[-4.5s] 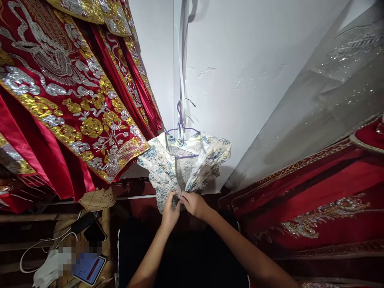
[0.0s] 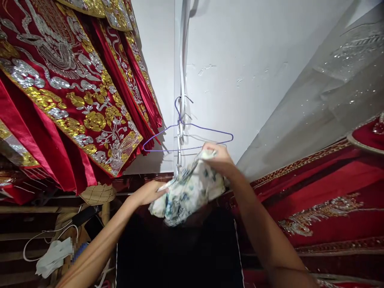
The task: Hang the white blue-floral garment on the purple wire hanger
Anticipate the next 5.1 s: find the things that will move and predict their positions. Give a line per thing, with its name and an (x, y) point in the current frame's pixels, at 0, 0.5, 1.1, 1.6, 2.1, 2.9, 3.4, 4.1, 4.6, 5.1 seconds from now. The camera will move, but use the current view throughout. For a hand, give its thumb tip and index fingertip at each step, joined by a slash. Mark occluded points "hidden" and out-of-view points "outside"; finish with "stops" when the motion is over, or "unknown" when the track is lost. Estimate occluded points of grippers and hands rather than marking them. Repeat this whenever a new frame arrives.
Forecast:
white blue-floral garment: (187, 190) (180, 177) (191, 176) (189, 183) (185, 179) (181, 221) (182, 179) (181, 168) (174, 173) (172, 173)
purple wire hanger: (186, 136) (186, 136) (190, 136) (181, 135) (181, 134) (182, 184) (205, 133) (189, 128) (184, 134) (184, 134)
left hand: (171, 190)/(168, 194) (150, 160)/(149, 166) (153, 142)/(157, 140) (154, 130)/(149, 141) (152, 136)/(153, 139) (202, 168)/(205, 170) (141, 145)/(155, 148) (161, 173)/(160, 167) unknown
right hand: (200, 159)/(202, 157) (207, 150)/(209, 152) (228, 151)/(231, 145) unknown

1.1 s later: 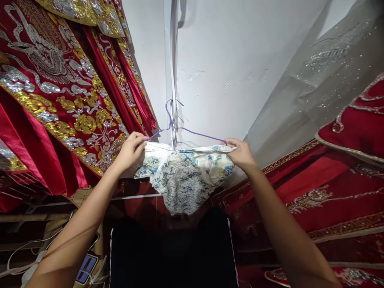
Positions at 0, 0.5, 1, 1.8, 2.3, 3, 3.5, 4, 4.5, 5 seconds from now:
white blue-floral garment: (183, 176) (181, 183) (177, 179) (172, 220) (173, 179) (173, 169) (167, 174) (166, 175) (179, 168) (176, 167)
purple wire hanger: (180, 138) (172, 137) (171, 135) (172, 183) (195, 134) (180, 130) (174, 136) stops
left hand: (146, 144)/(150, 142) (146, 133)/(141, 143) (144, 138)/(145, 141) (191, 167)/(194, 170) (132, 147)/(147, 149) (154, 174)/(153, 169) unknown

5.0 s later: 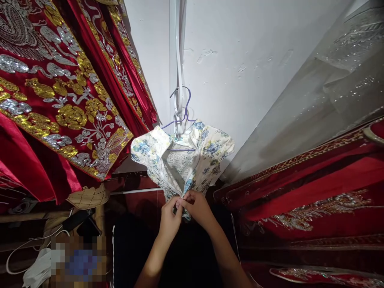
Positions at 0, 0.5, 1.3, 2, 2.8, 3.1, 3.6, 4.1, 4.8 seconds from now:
white blue-floral garment: (181, 164) (175, 165) (178, 167) (190, 171) (192, 162) (192, 172) (174, 213) (167, 191) (189, 179)
left hand: (184, 203)/(185, 205) (182, 205)/(184, 206) (185, 203)/(183, 208) (192, 144)/(193, 143) (156, 177)/(157, 176) (168, 182)/(171, 184) (175, 179)/(181, 174) (146, 195)/(141, 204) (150, 159)/(147, 162)
right hand: (181, 202)/(184, 203) (183, 205)/(184, 208) (189, 139)/(185, 144) (197, 147)/(194, 156) (190, 179)/(190, 188) (190, 179)/(190, 190) (169, 202)/(166, 196) (184, 154)/(179, 146) (215, 161)/(213, 162)

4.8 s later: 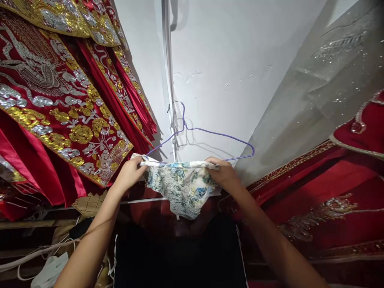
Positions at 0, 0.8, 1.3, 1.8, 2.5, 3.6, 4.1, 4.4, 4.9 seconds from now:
white blue-floral garment: (182, 186) (179, 196) (195, 181) (186, 180) (155, 234) (173, 180) (175, 177) (169, 180) (166, 184)
purple wire hanger: (192, 145) (185, 147) (171, 139) (171, 139) (150, 179) (170, 136) (168, 143) stops
left hand: (147, 167)/(144, 171) (151, 152)/(157, 149) (137, 151)/(141, 148) (142, 150)/(144, 153) (158, 162)/(151, 178) (135, 164)/(134, 156) (160, 179)/(160, 174) (159, 188)/(157, 179) (147, 195)/(147, 189)
right hand: (206, 168)/(204, 169) (216, 168)/(220, 149) (231, 151)/(229, 155) unknown

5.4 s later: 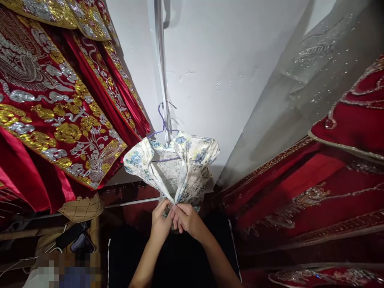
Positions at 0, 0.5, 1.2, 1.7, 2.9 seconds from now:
white blue-floral garment: (173, 172) (168, 175) (165, 175) (160, 166) (176, 205)
left hand: (175, 208)/(176, 209) (177, 208)/(174, 212) (168, 161)/(169, 161) (99, 158)/(102, 162) (166, 207)/(164, 213)
right hand: (172, 206)/(172, 218) (175, 168)/(174, 178) (170, 163)/(167, 174) (171, 185)/(171, 195) (181, 185)/(183, 188)

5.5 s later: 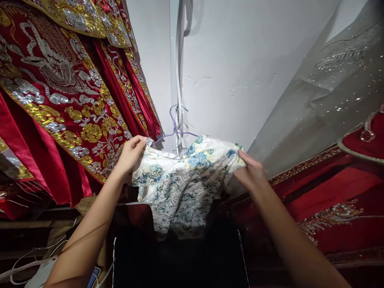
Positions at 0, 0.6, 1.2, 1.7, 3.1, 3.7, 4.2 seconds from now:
white blue-floral garment: (183, 182) (176, 226) (150, 218) (178, 177) (171, 182) (187, 177) (189, 174)
purple wire hanger: (177, 140) (160, 189) (152, 182) (182, 134) (183, 145) stops
left hand: (149, 141)/(149, 145) (168, 166)/(168, 171) (158, 173)/(159, 158) (153, 184)/(156, 180) (158, 207)/(165, 202) (191, 218)/(183, 202) unknown
right hand: (238, 148)/(226, 146) (187, 197)/(182, 176) (187, 185)/(190, 160) (207, 155)/(216, 131) (184, 201)/(189, 212) (188, 210)/(194, 221) (192, 199)/(191, 207)

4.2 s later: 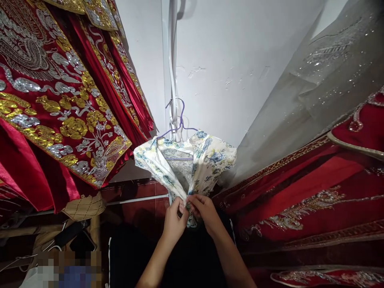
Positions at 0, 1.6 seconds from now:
right hand: (188, 195)/(187, 203) (187, 180)/(185, 187)

